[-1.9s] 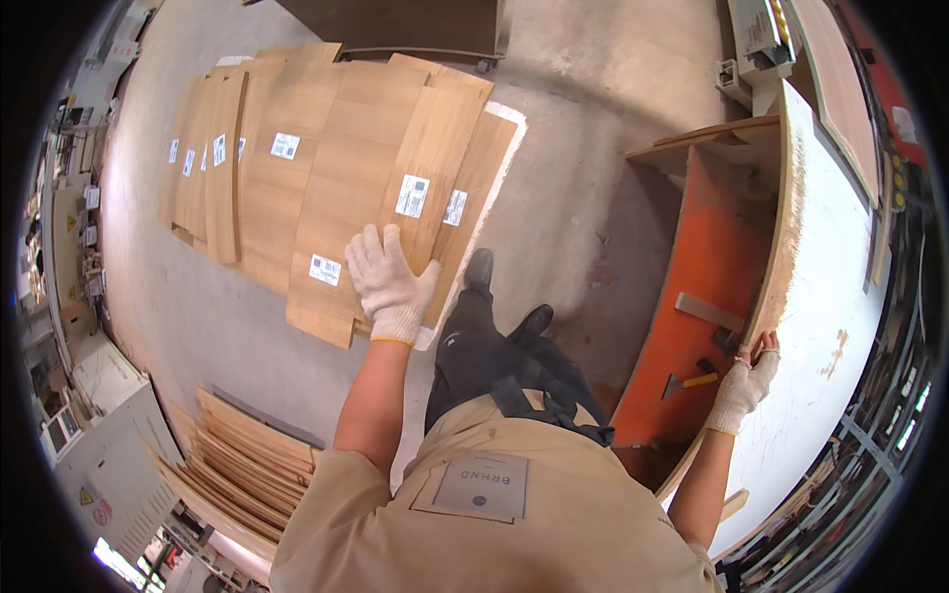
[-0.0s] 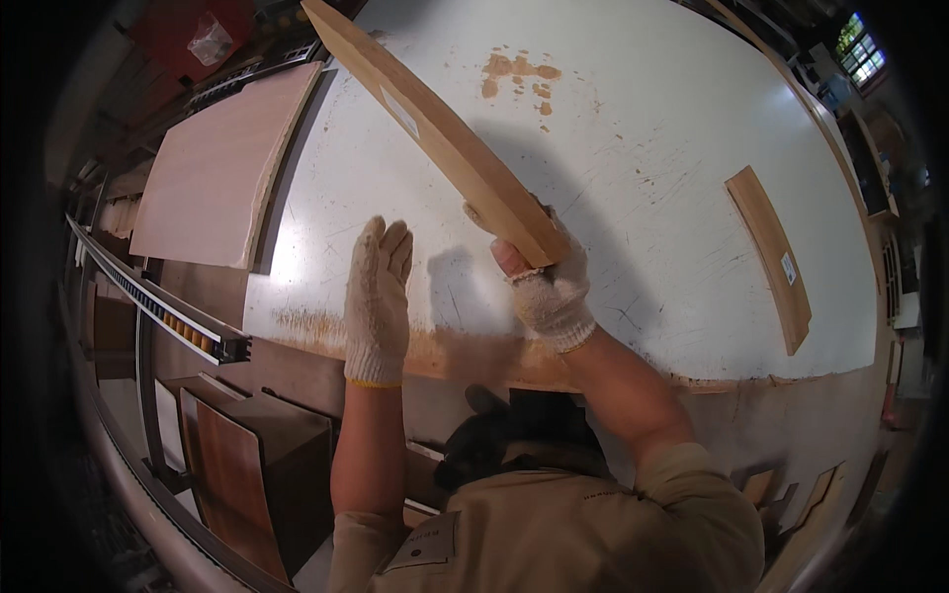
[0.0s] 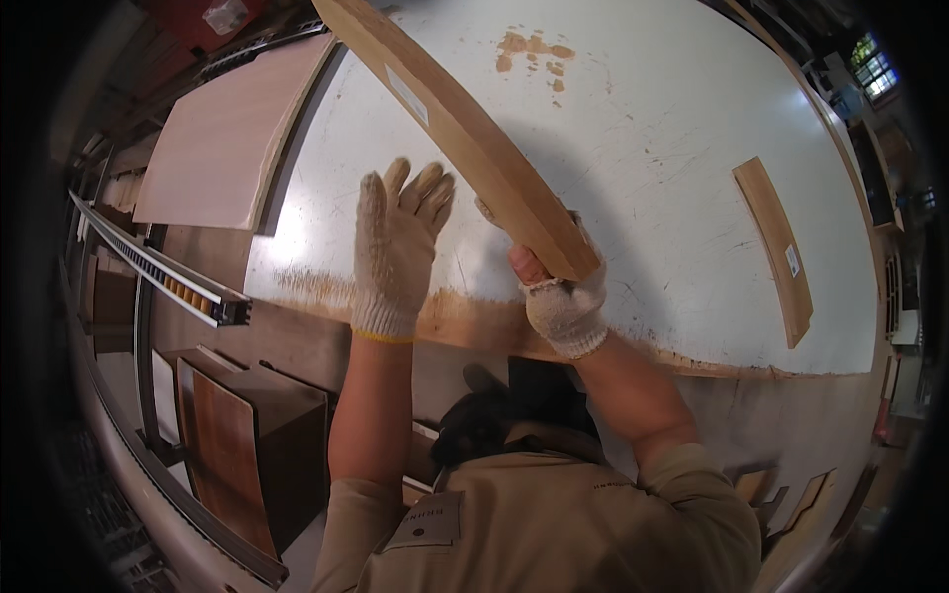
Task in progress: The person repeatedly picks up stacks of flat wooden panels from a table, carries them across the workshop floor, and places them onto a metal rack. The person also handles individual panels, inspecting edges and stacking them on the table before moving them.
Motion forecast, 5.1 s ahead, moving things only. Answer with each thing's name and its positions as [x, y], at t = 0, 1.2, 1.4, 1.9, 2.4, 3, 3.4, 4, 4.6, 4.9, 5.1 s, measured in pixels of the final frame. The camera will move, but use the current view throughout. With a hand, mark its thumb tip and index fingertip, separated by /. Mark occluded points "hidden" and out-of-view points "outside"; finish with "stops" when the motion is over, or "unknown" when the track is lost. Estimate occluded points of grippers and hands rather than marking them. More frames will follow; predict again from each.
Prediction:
narrow oak panel with label: [442, 126] outside outside outside outside outside outside outside outside hidden hidden
left hand: [362, 191]/[409, 173] outside outside outside outside outside outside outside [422, 519]/[391, 499] [430, 200]/[410, 192] [450, 78]/[418, 65]
right hand: [492, 246]/[504, 188] [518, 517]/[503, 515] [504, 527]/[491, 527] outside outside outside outside [512, 538]/[481, 537] [617, 237]/[613, 204] [594, 197]/[594, 167] [602, 186]/[605, 161]

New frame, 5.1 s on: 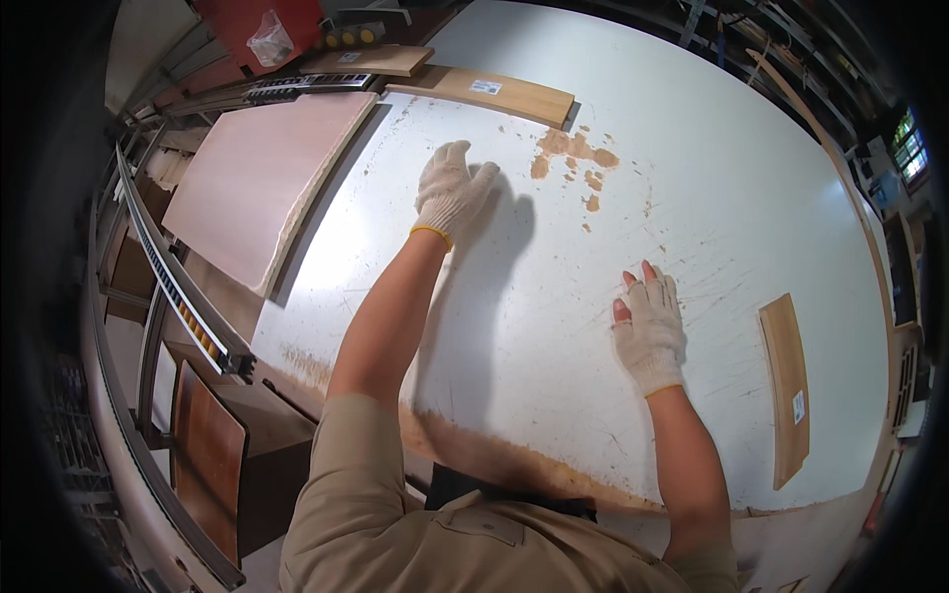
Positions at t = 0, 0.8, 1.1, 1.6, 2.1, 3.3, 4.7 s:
narrow oak panel with label: [482, 90] [496, 93] [417, 93] [417, 93] hidden hidden hidden
narrow oak panel with label: [363, 61] [363, 61] [357, 56] [396, 78] [336, 177] [432, 486] outside
left hand: [487, 167]/[458, 144] [500, 132]/[495, 95] [438, 113]/[430, 101] [426, 108]/[420, 99] [429, 191]/[451, 192] [391, 491]/[422, 441] outside
right hand: [620, 310]/[629, 283] [607, 240]/[610, 217] [455, 89]/[464, 48] [523, 126]/[509, 72] [522, 262]/[507, 179] [508, 538]/[501, 465] [641, 499]/[615, 488]

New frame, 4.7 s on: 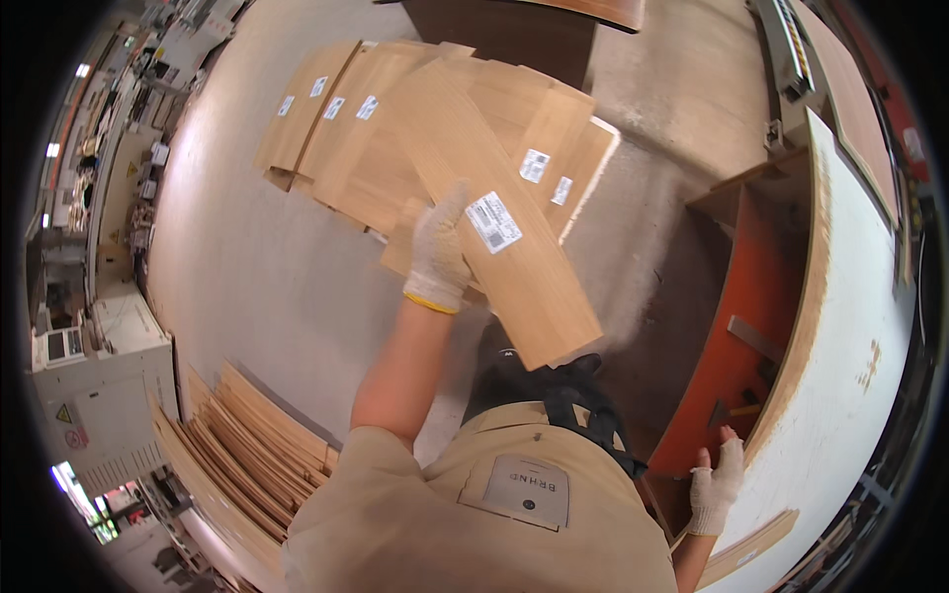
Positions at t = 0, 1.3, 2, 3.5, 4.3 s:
narrow oak panel with label: [492, 222] [320, 115] [322, 108] hidden hidden
narrow oak panel with label: hidden hidden hidden [903, 251] [892, 403]
left hand: [454, 184]/[470, 173] [340, 343]/[346, 341] [375, 237]/[378, 229] [886, 246]/[881, 251] [822, 442]/[828, 427]
right hand: [708, 459]/[725, 431] [328, 143]/[336, 147] [617, 213]/[613, 199] [856, 317]/[855, 310] [871, 402]/[885, 444]

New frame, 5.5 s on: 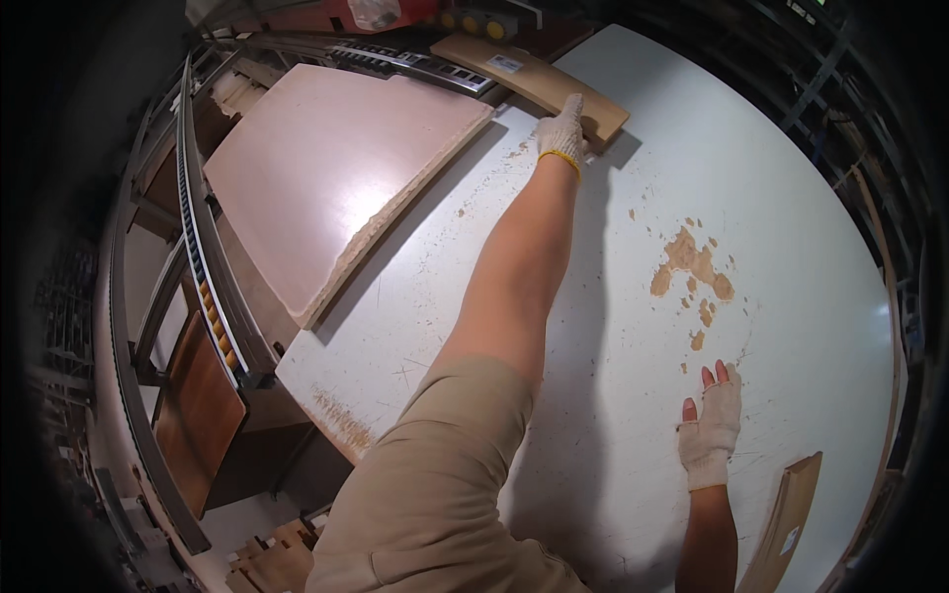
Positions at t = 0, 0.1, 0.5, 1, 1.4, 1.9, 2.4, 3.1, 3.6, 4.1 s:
narrow oak panel with label: [526, 76] [532, 79] [641, 220] [734, 467] [615, 494] [595, 490] [751, 565] [794, 503] stops
left hand: [576, 100]/[563, 118] [580, 96]/[565, 110] [551, 245]/[575, 240] [590, 462]/[608, 405] [557, 510]/[589, 442] [542, 522]/[559, 480] [635, 584]/[648, 555] [637, 541]/[636, 527] stops
right hand: [685, 405]/[704, 375] [685, 408]/[703, 376] [685, 403]/[703, 374] [691, 396]/[703, 370] [696, 387]/[706, 363] [678, 415]/[706, 355] [661, 511]/[794, 444] [780, 521]/[815, 476] stops

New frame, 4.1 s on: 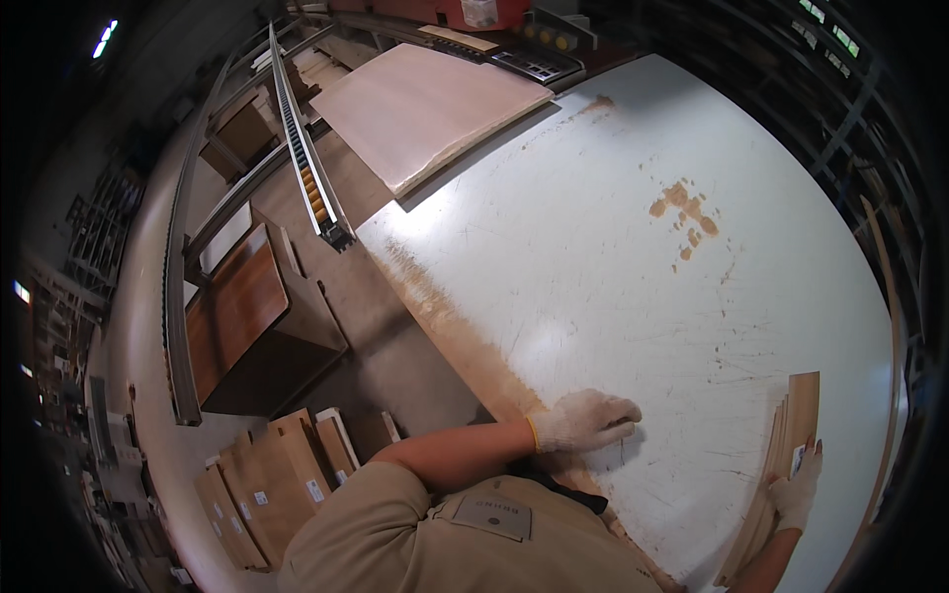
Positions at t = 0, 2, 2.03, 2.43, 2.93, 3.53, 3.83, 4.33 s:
narrow oak panel with label: [793, 457] [762, 557] stops
wide oak panel with label: [458, 37] [612, 252] [622, 271] [723, 420] [639, 482] outside outside outside
left hand: [630, 425]/[631, 416] [474, 329]/[504, 352] [479, 339]/[510, 361] [562, 460]/[557, 422] [550, 541]/[555, 494] outside outside outside
right hand: [780, 481]/[818, 437] [684, 384]/[702, 361] [684, 382]/[702, 359] [706, 358]/[672, 340] [651, 343]/[623, 348] [626, 560]/[587, 559] [627, 590]/[599, 583] outside

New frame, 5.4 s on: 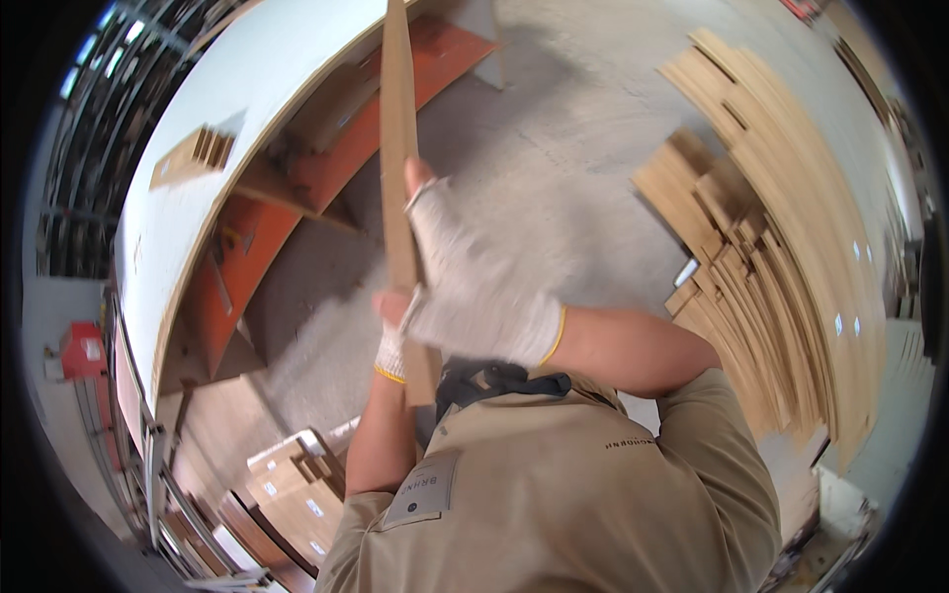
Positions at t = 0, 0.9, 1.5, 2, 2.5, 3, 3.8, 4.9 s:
narrow oak panel with label: [184, 154] [184, 154] [184, 154] [184, 154] [184, 154] [184, 154] [168, 181] [177, 243]
wide oak panel with label: [400, 185] [775, 190] [821, 226] [804, 258] hidden hidden hidden hidden
left hand: [407, 262]/[437, 264] [715, 181]/[705, 191] [801, 184]/[791, 193] [736, 223]/[717, 229] [645, 223]/[639, 247] [391, 300]/[412, 311] [202, 290]/[207, 293] [170, 266]/[183, 271]
right hand: [386, 298]/[427, 157] [798, 207]/[810, 199] [822, 255]/[820, 250] [846, 256]/[840, 253] [802, 188]/[802, 180] [524, 116]/[508, 107] [210, 150]/[216, 146] [220, 226]/[215, 226]

